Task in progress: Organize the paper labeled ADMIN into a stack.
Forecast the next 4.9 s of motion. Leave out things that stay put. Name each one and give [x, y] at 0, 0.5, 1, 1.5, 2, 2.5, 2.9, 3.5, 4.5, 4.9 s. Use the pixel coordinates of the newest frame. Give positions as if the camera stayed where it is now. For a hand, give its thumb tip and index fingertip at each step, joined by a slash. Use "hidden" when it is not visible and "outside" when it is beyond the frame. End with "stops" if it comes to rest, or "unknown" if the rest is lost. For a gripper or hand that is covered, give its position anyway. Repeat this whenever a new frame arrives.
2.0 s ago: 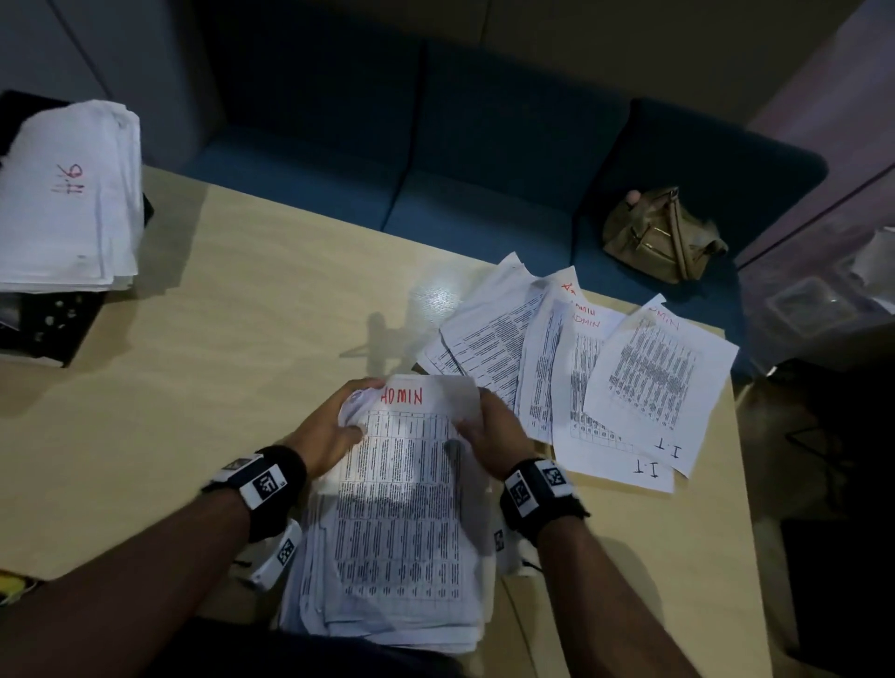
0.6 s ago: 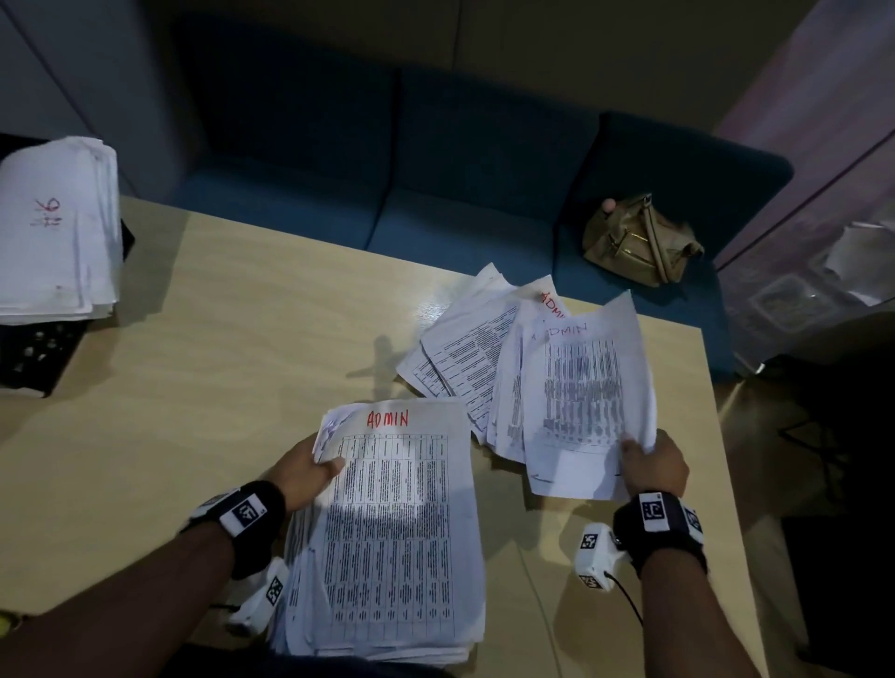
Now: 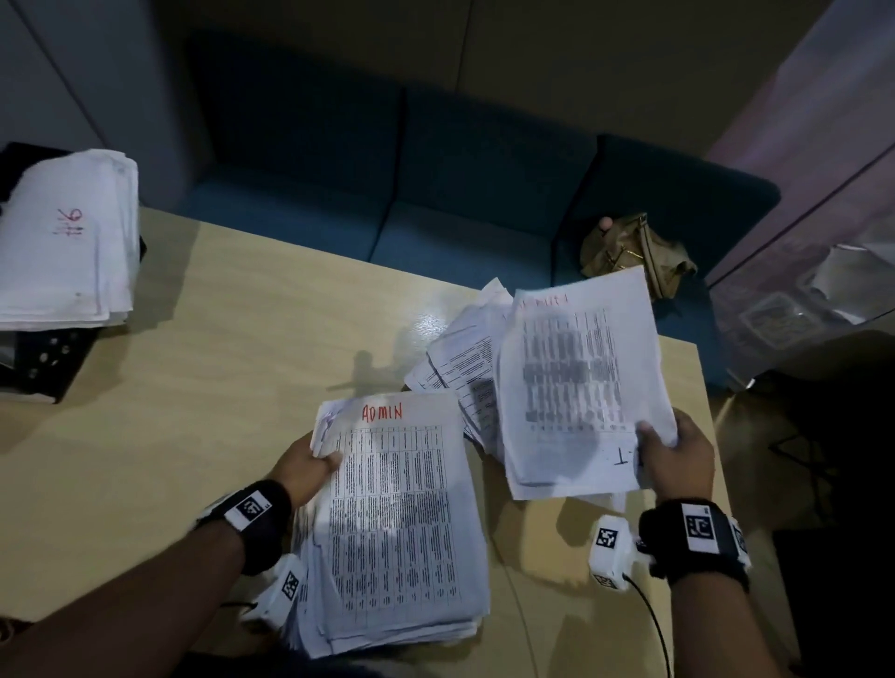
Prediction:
thick ADMIN paper stack: [394, 520] [373, 559] [381, 588] [383, 544] [389, 547] [377, 509] [372, 493] [367, 568] [372, 523] [377, 525]
sheets marked ADMIN and I.T: [580, 384] [414, 442] [424, 447] [406, 509] [400, 524] [384, 488] [377, 476] hidden hidden hidden
ADMIN printed sheets: [539, 381] [539, 381] [539, 381] [539, 381] [572, 381] [570, 402] [567, 369] [391, 440] [371, 440] [372, 474]
ADMIN printed sheets: [468, 366] [468, 366] [468, 366] [468, 366] [468, 366] [468, 366] [468, 366] [468, 366] [519, 357] [573, 414]
left hand: [341, 453]/[345, 438] [344, 410]/[326, 405] [367, 423]/[351, 420] [375, 449]/[371, 421] [372, 447]/[371, 397] [348, 432]/[344, 431] [322, 402]/[328, 411] [332, 392]/[332, 395] [358, 438]/[369, 386] [358, 454]/[357, 432]
right hand: [644, 422]/[648, 415] [472, 484]/[483, 454] [482, 417]/[506, 385] [464, 420]/[466, 395] [528, 414]/[540, 403] [588, 477]/[620, 474] [613, 423]/[626, 421] [456, 482]/[468, 467] [477, 422]/[490, 405] [556, 475]/[569, 466]

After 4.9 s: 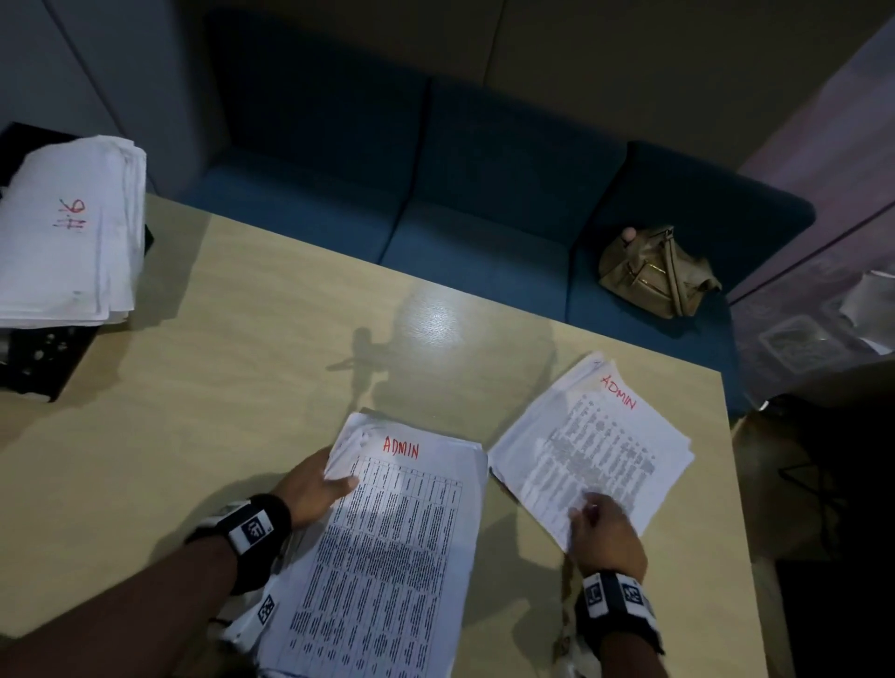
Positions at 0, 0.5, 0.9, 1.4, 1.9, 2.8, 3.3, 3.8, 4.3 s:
thick ADMIN paper stack: [378, 552] [370, 560] [363, 545] [353, 605] [353, 609] [363, 556] [364, 551] [358, 582] [365, 548]
ADMIN printed sheets: [385, 548] [373, 561] [363, 548] [356, 628] [356, 634] [357, 640] [356, 643] [357, 646] hidden
ADMIN printed sheets: [594, 450] [594, 476] [579, 442] [402, 492] [397, 493] [394, 511] [387, 516] [311, 567] hidden
sheets marked ADMIN twice: [517, 351] [517, 351] [517, 351] [517, 351] [551, 471] [533, 440] [530, 449] [409, 531] [370, 538]
left hand: [362, 475]/[362, 449] [345, 482]/[345, 462] [321, 463]/[324, 454] [338, 474]/[326, 438] [333, 497]/[324, 445] [328, 501]/[324, 431] [324, 500]/[324, 424] [339, 497]/[328, 434] [330, 434]/[323, 415]
right hand: [569, 508]/[582, 498] [604, 539]/[660, 511] [606, 476]/[612, 473] [474, 490]/[487, 478] [589, 523]/[652, 517] [573, 468]/[578, 451] [580, 459]/[587, 418] [473, 522]/[475, 489] [444, 510]/[456, 489]

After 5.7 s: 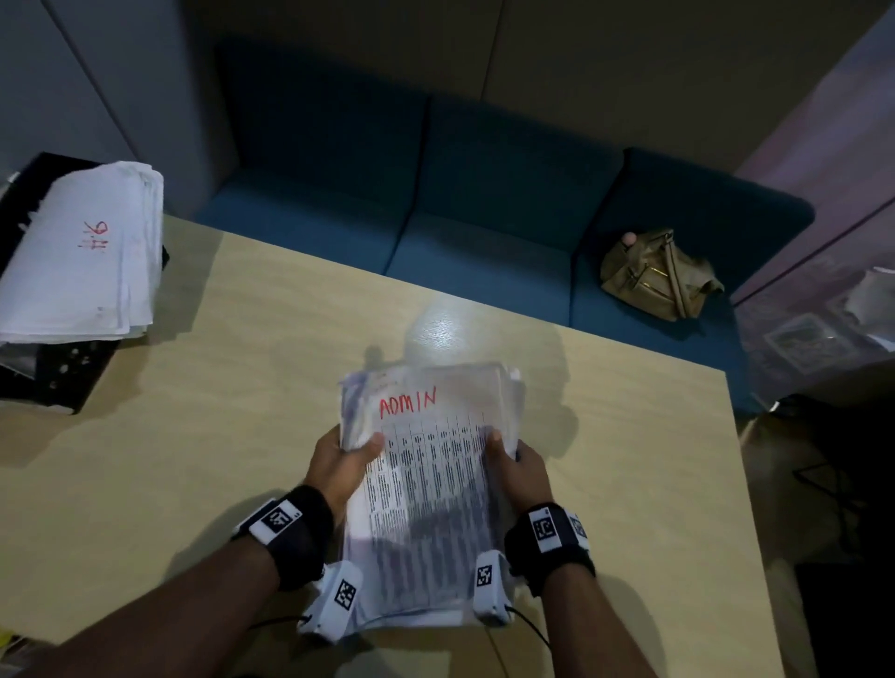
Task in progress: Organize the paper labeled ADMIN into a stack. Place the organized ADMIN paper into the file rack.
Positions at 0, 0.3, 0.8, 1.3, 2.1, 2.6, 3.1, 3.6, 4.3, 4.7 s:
thick ADMIN paper stack: [424, 492] [436, 363] [452, 407] [446, 412] [280, 385] outside outside outside outside outside
left hand: [383, 436]/[379, 418] [379, 360]/[373, 337] [393, 390]/[370, 331] [383, 405]/[375, 376] [200, 435]/[172, 405] outside outside outside outside outside
right hand: [487, 429]/[487, 441] [492, 379]/[510, 370] [491, 408]/[523, 389] [472, 423]/[492, 390] [323, 388]/[333, 357] outside outside outside outside outside

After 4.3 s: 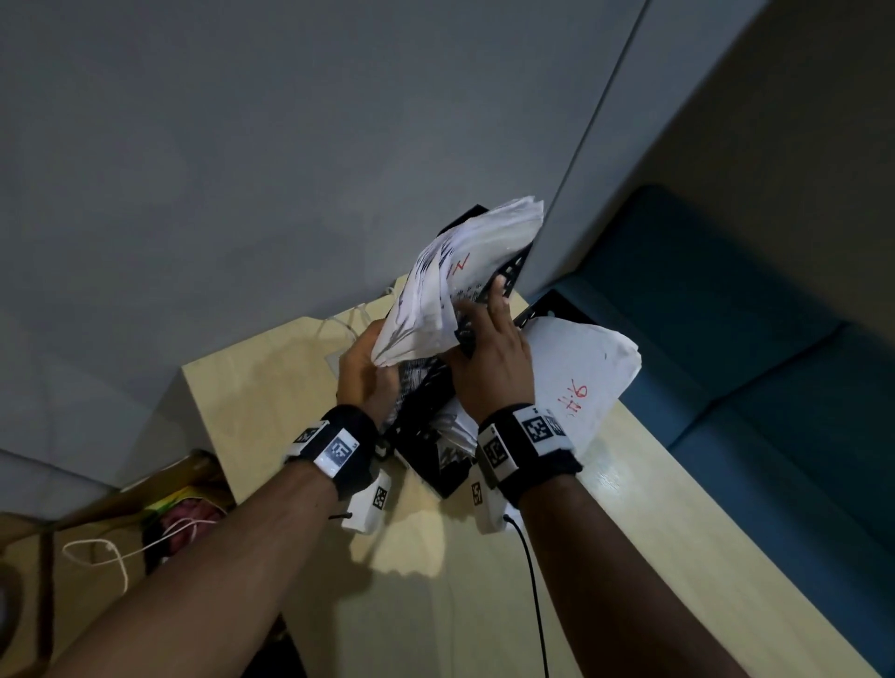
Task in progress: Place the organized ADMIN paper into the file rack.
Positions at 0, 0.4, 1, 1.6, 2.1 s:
thick ADMIN paper stack: [450, 287] [458, 311] [457, 268] [443, 296] [450, 322]
H.R paper stack: [573, 377] [573, 377] [573, 377] [573, 377] [527, 386]
left hand: [394, 343]/[406, 318] [423, 383]/[434, 361] [425, 324]/[416, 282] [390, 343]/[387, 321] [425, 379]/[401, 327]
right hand: [451, 346]/[454, 301] [472, 316]/[472, 286] [404, 344]/[416, 285] [479, 320]/[497, 273] [554, 397]/[600, 397]

